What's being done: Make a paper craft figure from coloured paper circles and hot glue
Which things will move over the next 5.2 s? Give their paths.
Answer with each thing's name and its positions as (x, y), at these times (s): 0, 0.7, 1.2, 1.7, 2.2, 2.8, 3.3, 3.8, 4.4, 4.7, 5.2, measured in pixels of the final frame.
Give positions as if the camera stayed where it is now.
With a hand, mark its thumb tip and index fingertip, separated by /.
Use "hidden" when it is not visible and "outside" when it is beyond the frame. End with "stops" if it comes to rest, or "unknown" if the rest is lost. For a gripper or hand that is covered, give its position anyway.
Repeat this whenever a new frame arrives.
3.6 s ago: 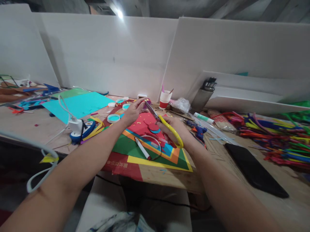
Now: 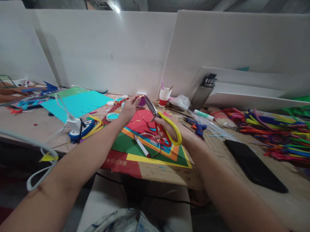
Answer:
scissors with yellow and red handles: (159, 119) (166, 114) (164, 116) stops
purple round cap with paper circle: (142, 101) (140, 104) (139, 104) (139, 105) (139, 106) stops
left hand: (141, 97)/(144, 97) (143, 102)/(143, 101) (142, 102)/(142, 101) (142, 103)/(142, 102) (143, 104)/(143, 103) stops
right hand: (153, 119)/(155, 123) (167, 118)/(166, 113) (166, 120)/(163, 112) (166, 120)/(163, 114) (166, 121)/(161, 114) (165, 120)/(161, 114) (165, 120)/(160, 113) (166, 121)/(160, 112) stops

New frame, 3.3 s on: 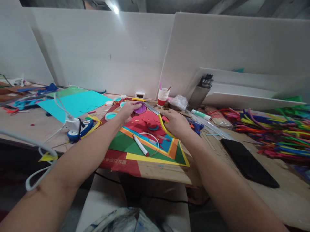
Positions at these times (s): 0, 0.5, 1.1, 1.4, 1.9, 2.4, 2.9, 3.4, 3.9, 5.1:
scissors with yellow and red handles: (161, 116) (160, 116) (160, 116) (161, 114) (160, 115) (160, 116) (160, 116) (165, 120) (164, 112) (168, 106)
purple round cap with paper circle: (140, 108) (140, 109) (139, 108) (140, 108) (139, 108) (138, 109) (138, 109) (142, 111) (147, 118) (142, 108)
left hand: (144, 105)/(144, 104) (143, 105)/(143, 105) (142, 105)/(143, 105) (143, 105)/(143, 104) (142, 105)/(142, 104) (141, 106)/(142, 105) (141, 106)/(142, 104) (145, 107)/(146, 105) (151, 114)/(152, 114) (145, 103)/(145, 102)
right hand: (163, 120)/(159, 113) (164, 120)/(159, 112) (164, 120)/(160, 113) (163, 118)/(162, 111) (163, 119)/(161, 112) (165, 119)/(160, 113) (166, 120)/(160, 113) (168, 122)/(168, 121) (157, 115)/(158, 109) (160, 113)/(161, 106)

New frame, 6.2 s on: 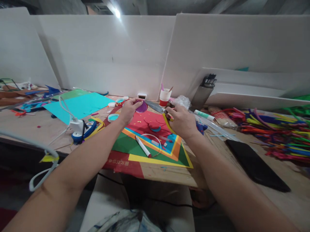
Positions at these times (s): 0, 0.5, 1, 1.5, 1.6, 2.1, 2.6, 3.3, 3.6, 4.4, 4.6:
right hand: (168, 115)/(166, 110) (167, 116)/(165, 111) (167, 117)/(164, 111) (167, 118)/(163, 112) (167, 118)/(163, 114) (166, 120)/(163, 117) (165, 119)/(163, 115) (167, 119)/(164, 112) (166, 118)/(163, 113) stops

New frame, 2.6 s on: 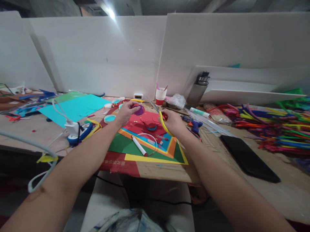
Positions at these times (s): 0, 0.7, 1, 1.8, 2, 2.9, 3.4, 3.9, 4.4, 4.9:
scissors with yellow and red handles: (160, 114) (159, 114) (158, 114) (158, 115) (158, 115) (162, 116) (165, 125) stops
right hand: (161, 118)/(158, 114) (163, 118)/(159, 111) (162, 117)/(159, 112) (163, 118)/(159, 114) (162, 119)/(159, 114) (164, 120)/(163, 117) (170, 116)/(172, 116) (230, 144)/(250, 147) unknown

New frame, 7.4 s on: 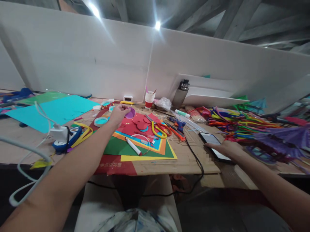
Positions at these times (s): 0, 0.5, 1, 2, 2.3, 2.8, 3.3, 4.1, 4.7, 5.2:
scissors with yellow and red handles: (156, 127) (156, 127) (156, 127) (156, 127) (156, 127) (156, 127) (155, 123) (143, 117) (145, 118) (146, 118)
purple round cap with paper circle: (130, 113) (131, 111) (136, 109) (141, 116) (135, 113) (125, 109) (130, 107) (128, 106) (130, 108) (130, 108)
left hand: (132, 109)/(128, 108) (131, 107)/(131, 105) (135, 111)/(133, 109) (137, 110)/(146, 113) (132, 107)/(141, 109) (119, 102)/(130, 104) (126, 100)/(133, 100) (123, 99)/(131, 99) (126, 100)/(134, 99) (127, 100)/(135, 99)

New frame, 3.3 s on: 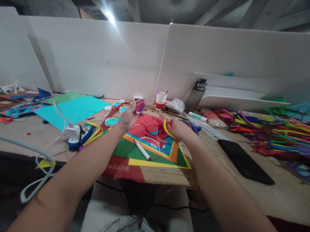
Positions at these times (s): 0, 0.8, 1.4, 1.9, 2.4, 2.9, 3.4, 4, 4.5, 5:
scissors with yellow and red handles: (167, 126) (155, 120) (158, 121) (158, 122) (159, 122) (160, 123) (159, 125) (161, 121) stops
right hand: (169, 129)/(169, 123) (153, 124)/(158, 129) (153, 125)/(155, 130) (153, 125)/(155, 130) (154, 125)/(155, 130) (154, 125)/(156, 130) (153, 128)/(155, 130) (155, 125)/(154, 129) (154, 124)/(159, 132) (154, 124)/(159, 133)

